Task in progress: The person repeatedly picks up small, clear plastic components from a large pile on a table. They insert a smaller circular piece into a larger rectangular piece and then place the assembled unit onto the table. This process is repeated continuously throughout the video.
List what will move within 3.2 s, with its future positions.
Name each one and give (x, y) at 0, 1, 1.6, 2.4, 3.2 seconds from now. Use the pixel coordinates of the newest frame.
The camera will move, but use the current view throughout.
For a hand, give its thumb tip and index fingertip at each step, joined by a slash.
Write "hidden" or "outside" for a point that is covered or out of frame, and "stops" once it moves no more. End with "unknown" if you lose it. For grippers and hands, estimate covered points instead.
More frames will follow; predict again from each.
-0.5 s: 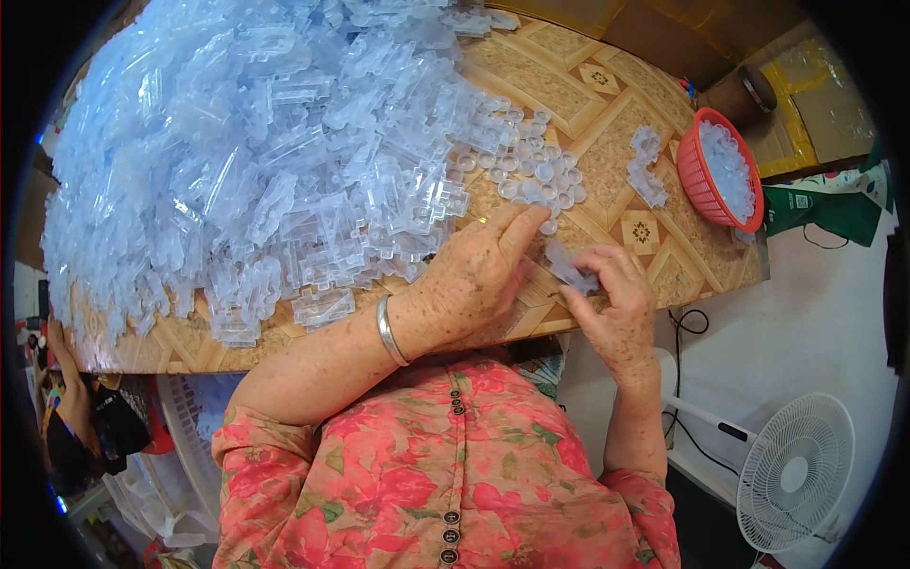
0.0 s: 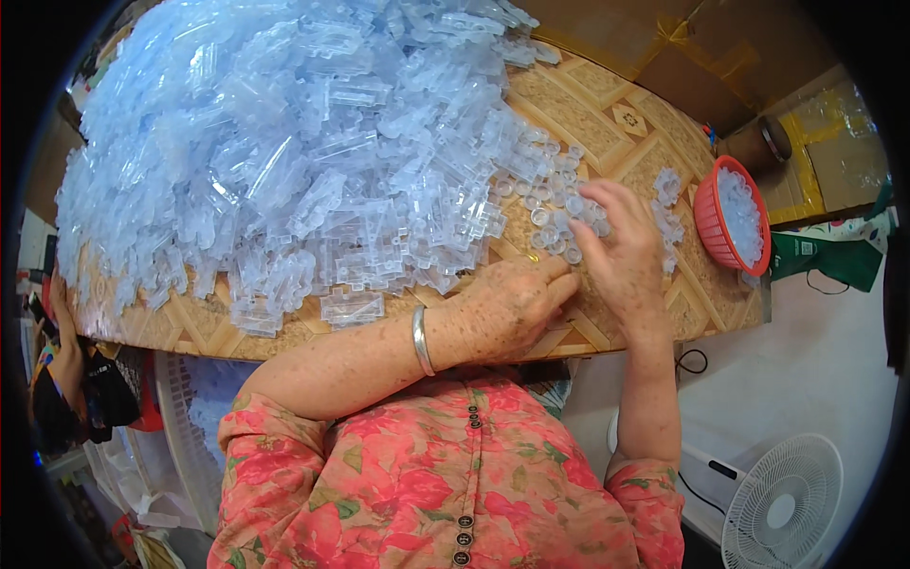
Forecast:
clear rectangular plastic pieces: (590, 216) (590, 275) (659, 257) (665, 242) (665, 242)
left hand: (550, 316)/(570, 286) (565, 306)/(578, 224) (552, 294)/(575, 252) (553, 302)/(573, 271) (545, 286)/(573, 231)
right hand: (577, 225)/(589, 188) (589, 300)/(612, 255) (645, 276)/(671, 247) (522, 154)/(508, 103) (569, 295)/(591, 255)

